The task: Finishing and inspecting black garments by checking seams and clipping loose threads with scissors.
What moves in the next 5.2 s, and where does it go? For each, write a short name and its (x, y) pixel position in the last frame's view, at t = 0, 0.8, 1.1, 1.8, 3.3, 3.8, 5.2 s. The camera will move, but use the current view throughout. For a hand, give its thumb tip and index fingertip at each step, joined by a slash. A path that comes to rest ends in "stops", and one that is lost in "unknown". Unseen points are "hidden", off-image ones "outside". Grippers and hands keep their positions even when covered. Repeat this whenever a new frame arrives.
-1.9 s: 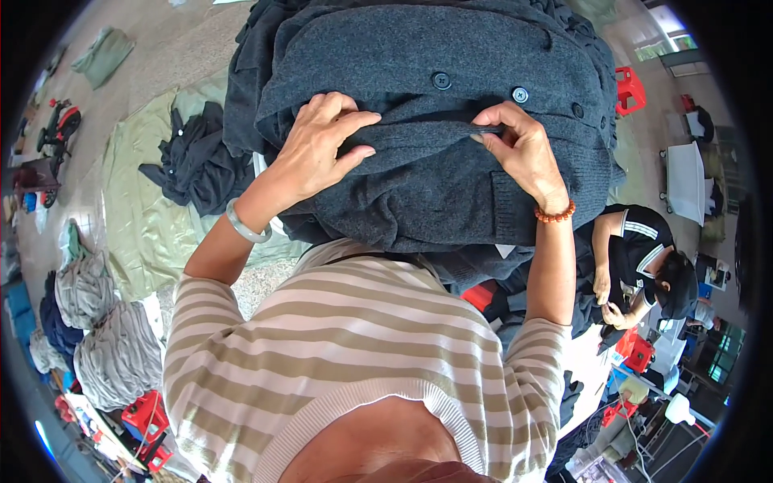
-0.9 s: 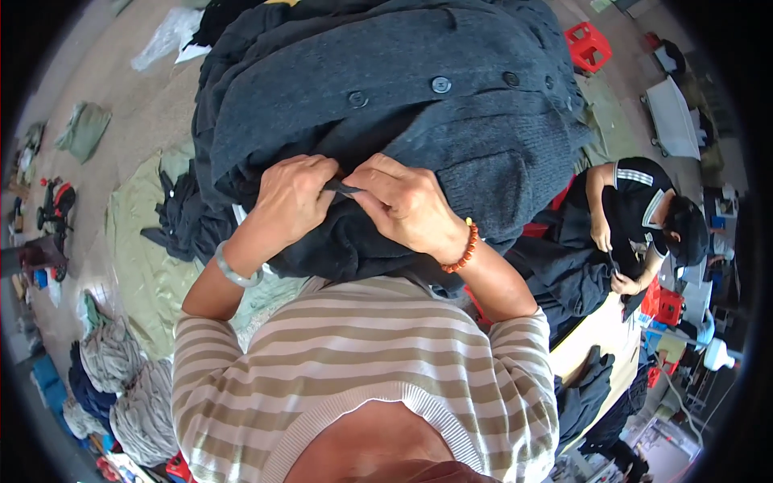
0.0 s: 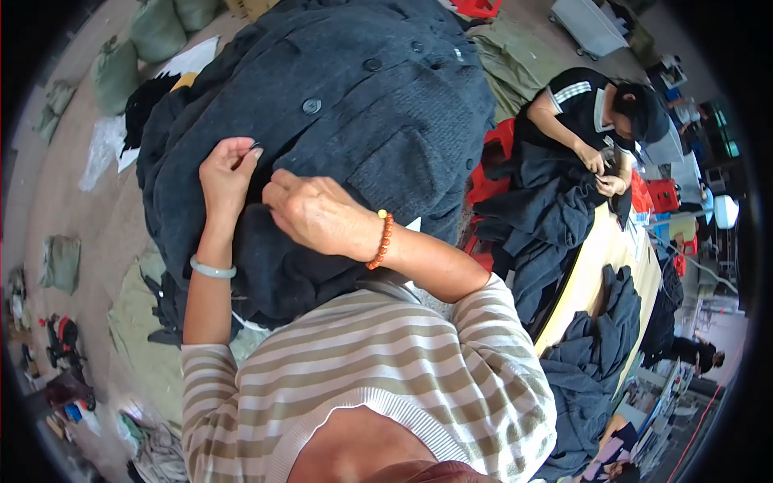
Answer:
dark grey buttoned cardigan: (320, 151) (346, 143) (346, 140) (311, 159) (364, 118) (360, 131) (388, 117)
left hand: (257, 151)/(250, 143) (244, 196)/(247, 165) (235, 184)/(242, 174) (241, 171)/(245, 157) (289, 144)/(296, 137) (292, 137)/(299, 132) (346, 95)/(346, 95)
right hand: (278, 211)/(280, 206) (265, 193)/(270, 176) (273, 197)/(264, 183) (343, 179)/(337, 169) (319, 160)/(320, 149) (338, 167)/(347, 153) (370, 119)/(379, 109)

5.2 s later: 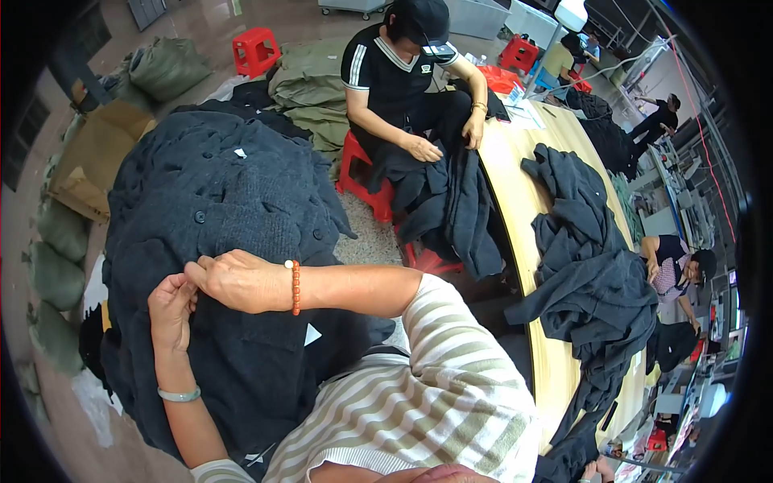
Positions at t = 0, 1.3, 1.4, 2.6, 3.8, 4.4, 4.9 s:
dark grey buttoned cardigan: (223, 272) (216, 297) (217, 295) (238, 312) (225, 352) (223, 445) outside
red air blow gun with metal nozzle: (266, 444) (266, 444) (266, 444) (266, 444) (266, 444) (266, 444) (291, 419)
left hand: (189, 280)/(190, 279) (195, 276)/(195, 268) (197, 265)/(196, 257) (240, 192)/(234, 195) (220, 305)/(182, 277) unknown
right hand: (213, 289)/(211, 277) (248, 236)/(241, 228) (249, 232)/(241, 225) (235, 208)/(213, 199) (191, 236)/(192, 230) (216, 309)/(212, 308) (313, 414)/(314, 400)

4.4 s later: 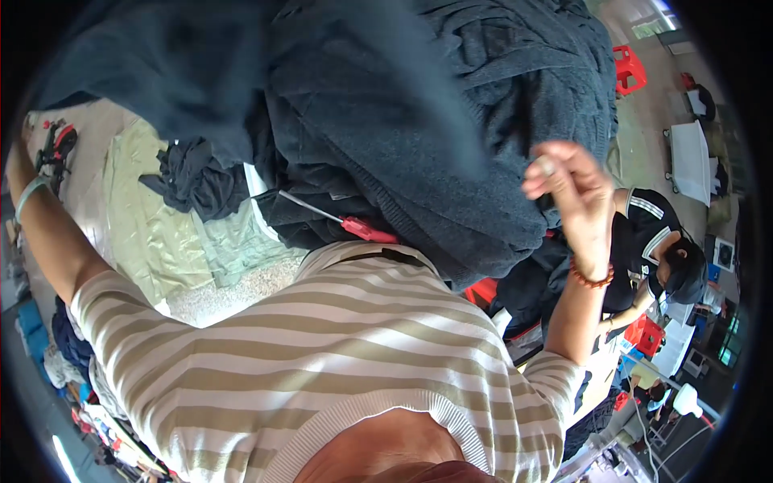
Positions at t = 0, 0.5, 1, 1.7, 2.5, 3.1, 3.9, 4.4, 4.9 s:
dark grey buttoned cardigan: (288, 144) (211, 153) hidden hidden hidden hidden hidden hidden hidden
dark grey buttoned cardigan: (483, 133) (483, 133) (524, 110) (492, 123) (534, 136) (539, 123) (516, 117) (532, 121) (482, 109)
red air blow gun with metal nozzle: (365, 229) (359, 225) (560, 248) (587, 213) (577, 262) (610, 234) (618, 216) (589, 249) (303, 214)
right hand: (536, 163)/(528, 151) (364, 243)/(376, 238) (523, 249)/(517, 245) (569, 222)/(572, 232) (560, 274)/(574, 266) (593, 240)/(605, 233) (604, 223)/(613, 218) (568, 256)/(577, 242) (320, 225)/(306, 196)

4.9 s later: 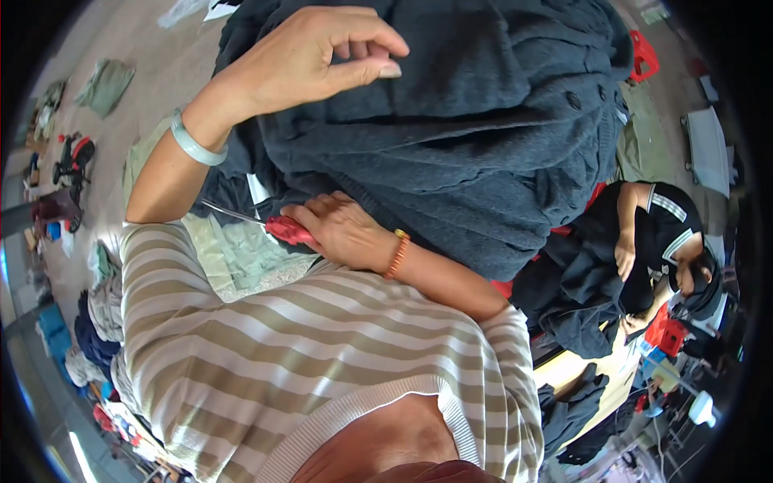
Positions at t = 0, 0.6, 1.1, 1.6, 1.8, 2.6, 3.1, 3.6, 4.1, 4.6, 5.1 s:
dark grey buttoned cardigan: (447, 103) (408, 70) (590, 1) (733, 231) (465, 99) (447, 137) (441, 157) (463, 185) (456, 161) (464, 160) (476, 92)
red air blow gun with metal nozzle: (290, 231) (297, 246) stops
left hand: (388, 85)/(396, 63) (303, 102)/(336, 60) unknown
right hand: (309, 238)/(290, 212) (428, 130)/(422, 72) unknown

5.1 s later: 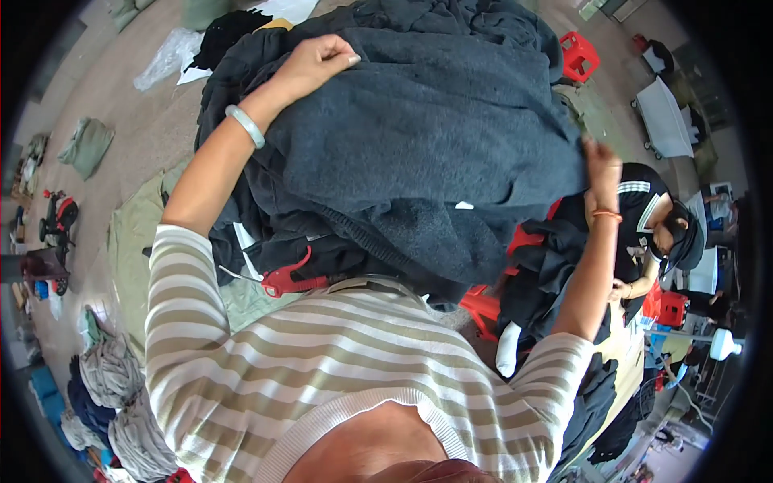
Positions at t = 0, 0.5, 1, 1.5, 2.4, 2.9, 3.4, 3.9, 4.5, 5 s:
dark grey buttoned cardigan: (429, 121) (413, 121) (397, 129) (419, 143) (437, 155) (448, 149) (450, 141) (450, 150) (433, 149) (434, 143)
left hand: (354, 61)/(351, 55) (371, 118)/(373, 106) (378, 146)/(372, 132) (401, 90)/(412, 67) (391, 143)/(404, 132) (388, 128)/(390, 127) (373, 142)/(391, 134) (382, 138)/(389, 136) (472, 149)/(475, 141) (471, 155)/(470, 152)
right hand: (586, 141)/(590, 148) (427, 131)/(425, 108) (410, 140)/(407, 135) (399, 174)/(399, 159) (402, 180)/(406, 174) (405, 160)/(412, 149) (397, 161)/(409, 154) (398, 175)/(396, 162) (478, 197)/(480, 187) (477, 186)/(478, 175)

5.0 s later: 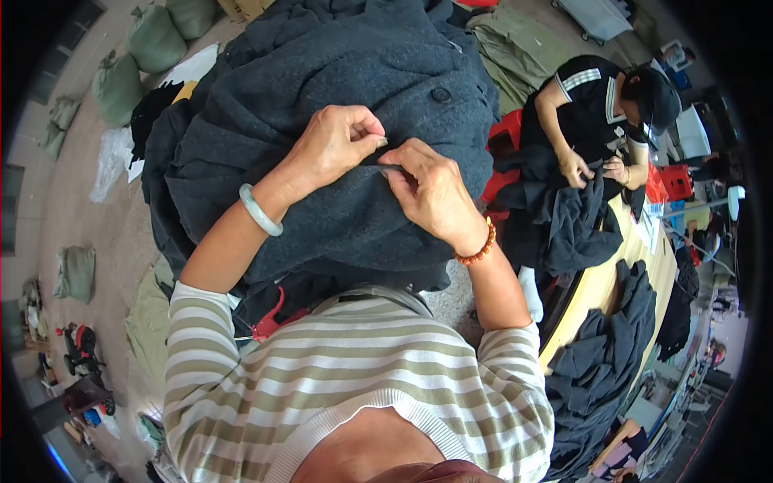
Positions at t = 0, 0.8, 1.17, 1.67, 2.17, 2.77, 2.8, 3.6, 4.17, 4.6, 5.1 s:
dark grey buttoned cardigan: (332, 151) (332, 156) (334, 164) (344, 156) (365, 149) (349, 146) (346, 146) (361, 154) (370, 153) (384, 138) (420, 141)
left hand: (378, 141)/(377, 138) (372, 165)/(382, 147) (372, 158)/(378, 152) (379, 144)/(382, 135) (444, 137)/(435, 129) (440, 138)/(437, 138) (443, 139)/(439, 139) (432, 148)/(439, 141) (448, 148)/(454, 143) (479, 162)/(476, 158) (456, 162)/(461, 157)
right hand: (392, 172)/(387, 160) (393, 171)/(392, 146) (405, 172)/(395, 156) (462, 175)/(464, 166) (464, 172)/(463, 159) (462, 165)/(456, 149) (462, 166)/(458, 151) (449, 166)/(449, 142) (466, 180)/(475, 172) (480, 196)/(479, 188) (473, 188)/(473, 182)

